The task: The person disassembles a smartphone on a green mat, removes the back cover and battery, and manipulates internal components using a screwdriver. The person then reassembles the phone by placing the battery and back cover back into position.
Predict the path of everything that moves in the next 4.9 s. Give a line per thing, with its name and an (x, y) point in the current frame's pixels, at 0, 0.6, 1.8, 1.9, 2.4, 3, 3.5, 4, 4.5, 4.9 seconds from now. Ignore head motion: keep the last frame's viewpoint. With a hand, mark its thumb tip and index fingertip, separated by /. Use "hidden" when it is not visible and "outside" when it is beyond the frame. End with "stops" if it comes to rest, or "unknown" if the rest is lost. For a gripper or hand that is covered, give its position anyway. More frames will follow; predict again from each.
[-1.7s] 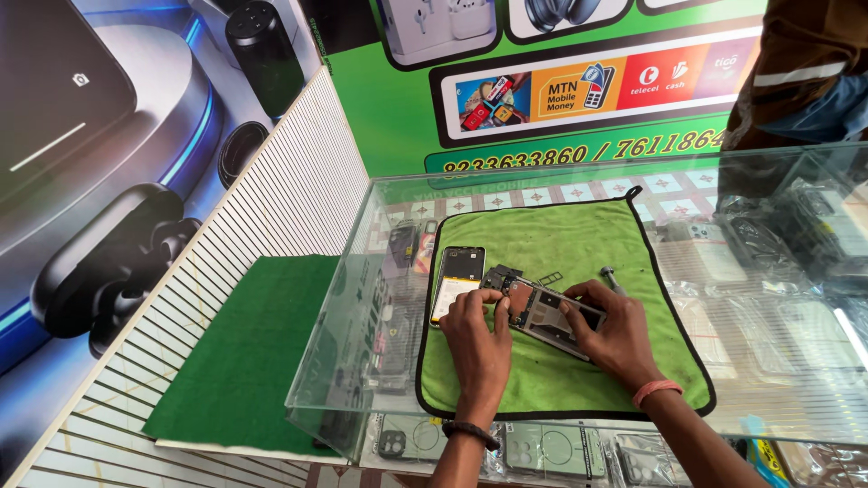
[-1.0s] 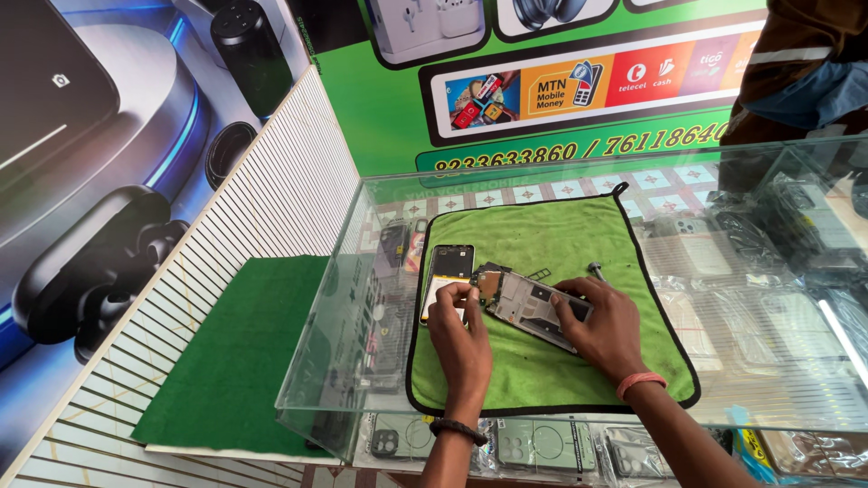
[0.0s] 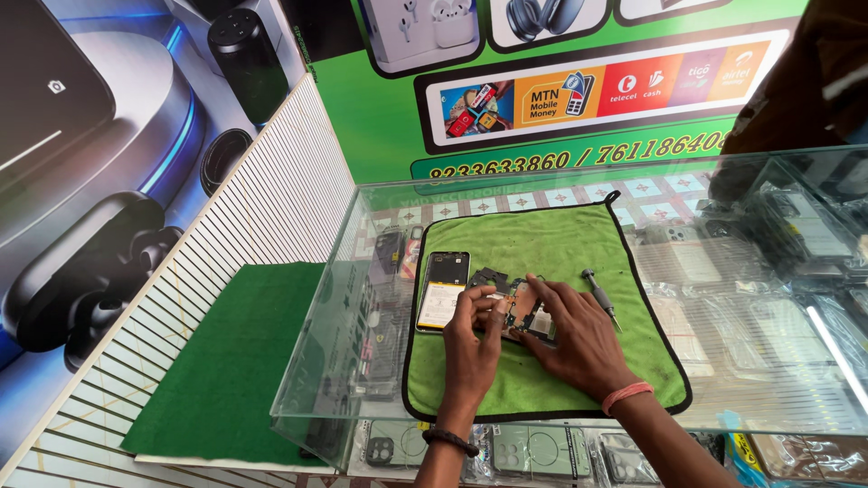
open smartphone chassis: (538, 321) (532, 329) (524, 334) (524, 333) (532, 325) stops
left hand: (503, 304)/(493, 291) (496, 306)/(499, 295) (497, 308)/(497, 293) (494, 309)/(497, 294) (484, 300)/(480, 292) (468, 302)/(467, 327) (470, 305)/(467, 326) (486, 302)/(482, 296) (486, 305)/(482, 288) (488, 308)/(484, 295)
right hand: (521, 336)/(533, 274) (515, 337)/(527, 276) (530, 330)/(531, 275) (527, 335)/(527, 281) (523, 329)/(529, 285) (521, 325)/(530, 281) (521, 328)/(529, 283) (520, 331)/(524, 285) (519, 332)/(522, 287) (518, 338)/(524, 293)

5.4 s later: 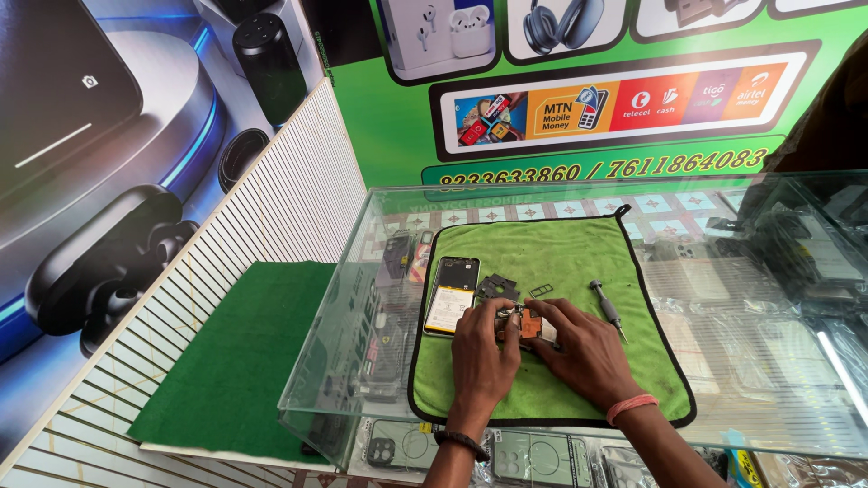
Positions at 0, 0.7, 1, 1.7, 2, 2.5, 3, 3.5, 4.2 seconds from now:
copper-shielded motherboard: (521, 321) (522, 316) (517, 311) (491, 298) (486, 299) (500, 311) (511, 316) (517, 315) (503, 320)
left hand: (516, 316)/(511, 306) (504, 311)/(506, 293) (509, 313)/(501, 293) (488, 309)/(479, 299) (487, 310)/(478, 303) (492, 317)/(490, 307) (503, 319)/(506, 314) (511, 318)/(513, 305) (500, 317)/(498, 306)
right hand: (531, 344)/(531, 302) (534, 338)/(538, 294) (534, 332)/(542, 285) (519, 347)/(539, 288) (524, 354)/(533, 293) (534, 360)/(527, 301) (524, 345)/(520, 307) stops

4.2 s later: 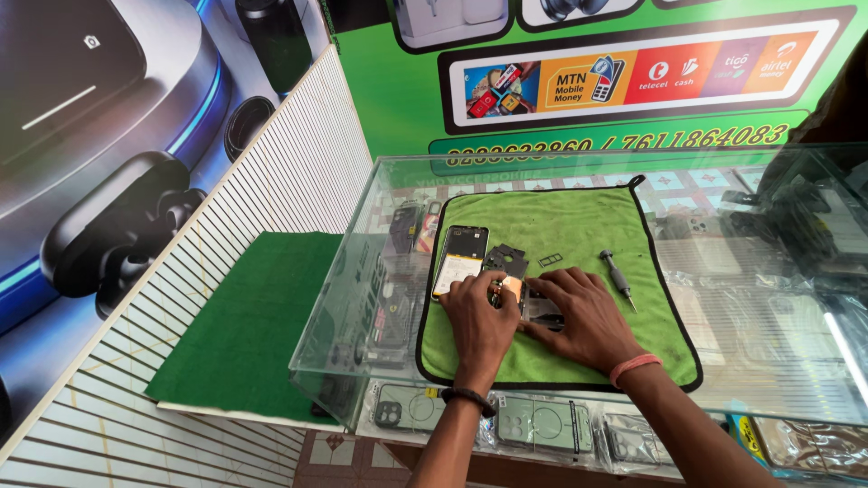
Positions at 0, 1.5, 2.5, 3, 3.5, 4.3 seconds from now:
left hand: (504, 288)/(503, 278) (514, 327)/(501, 280) stops
right hand: (523, 325)/(531, 280) (524, 328)/(525, 285) (523, 329)/(523, 287) stops

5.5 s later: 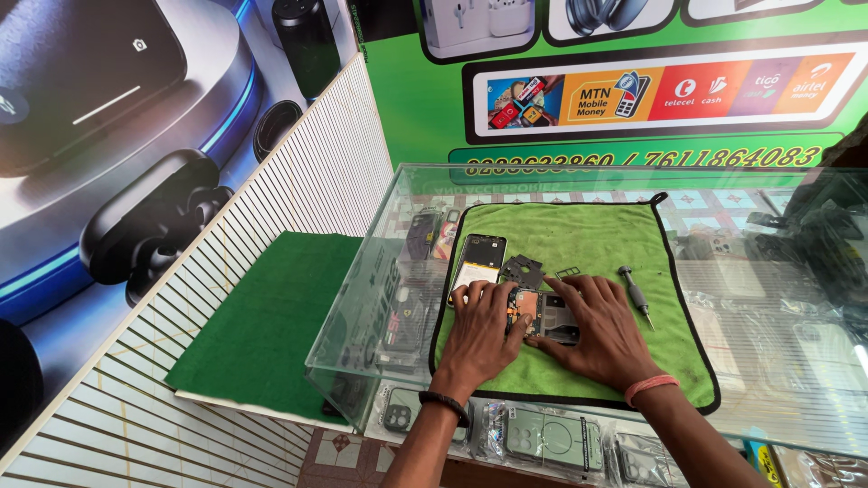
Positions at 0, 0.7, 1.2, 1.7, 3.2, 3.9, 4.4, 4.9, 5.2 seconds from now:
black plastic motherboard cover: (521, 272) (521, 272) (521, 272) (521, 272) (486, 284) stops
left hand: (530, 320)/(512, 285) (518, 310)/(506, 277) (521, 317)/(510, 282) (521, 314)/(514, 293) (525, 305)/(511, 287) (526, 293)/(529, 290) (516, 302)/(523, 298) (518, 301)/(522, 298) (485, 289)/(479, 274)
right hand: (533, 342)/(549, 274) (619, 306)/(601, 283) (628, 291)/(626, 276) (600, 315)/(621, 307) (556, 350)/(574, 289) (554, 347)/(579, 287) (556, 348)/(574, 280) (556, 350)/(574, 291) (561, 356)/(574, 303)

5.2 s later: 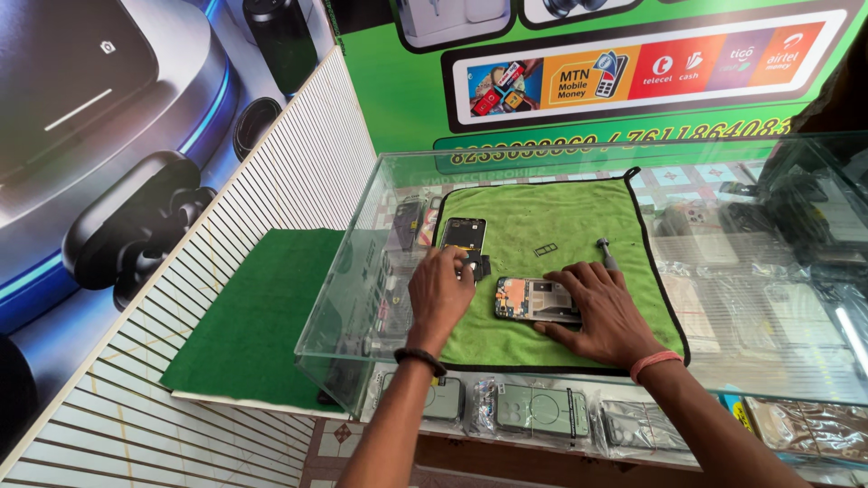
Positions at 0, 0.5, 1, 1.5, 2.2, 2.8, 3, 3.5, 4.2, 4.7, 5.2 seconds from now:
black plastic motherboard cover: (473, 266) (469, 268) (468, 263) (513, 296) stops
left hand: (467, 270)/(461, 257) (470, 287)/(465, 243) (473, 284)/(460, 252) (513, 323)/(516, 277) (509, 326)/(520, 272) (503, 313)/(506, 288) (505, 312)/(500, 272) (504, 315)/(508, 285) (514, 315)/(510, 296) (511, 315)/(509, 294) (513, 312)/(507, 287)
right hand: (540, 328)/(551, 277) (536, 329)/(549, 278) (537, 327)/(550, 279) (538, 329)/(550, 281) (536, 330)/(547, 281) (543, 328)/(516, 307) (542, 329)/(517, 306) (542, 326)/(522, 301) (535, 326)/(521, 299) (536, 326)/(520, 299) (536, 329)/(520, 292)

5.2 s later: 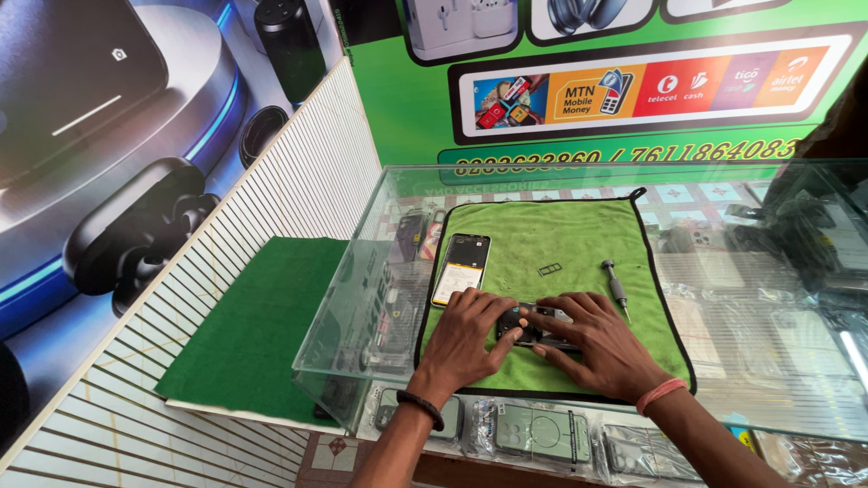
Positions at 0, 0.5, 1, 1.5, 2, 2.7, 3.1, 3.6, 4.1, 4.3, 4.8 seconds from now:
gray precision screwdriver: (617, 289) (617, 289) (617, 289) (616, 288) (615, 288) (578, 277) (600, 274) (589, 297) (590, 285) (591, 296) (576, 267)
left hand: (517, 334)/(511, 307) (516, 336)/(507, 319) (514, 337)/(509, 318) (517, 339)/(512, 325) (517, 339)/(512, 322) (517, 339)/(515, 321) (515, 340)/(515, 324) (512, 340)/(521, 286) (514, 338)/(513, 309) (514, 341)/(506, 282) (513, 340)/(517, 323)
right hand: (539, 352)/(525, 313) (536, 353)/(524, 320) (535, 352)/(524, 301) (588, 294)/(588, 268) (613, 297)/(628, 301) (570, 284)/(584, 260) (586, 281)/(621, 250) (593, 303)/(592, 290) (602, 279)/(599, 284) (611, 273)/(594, 281) (571, 269)/(579, 263)

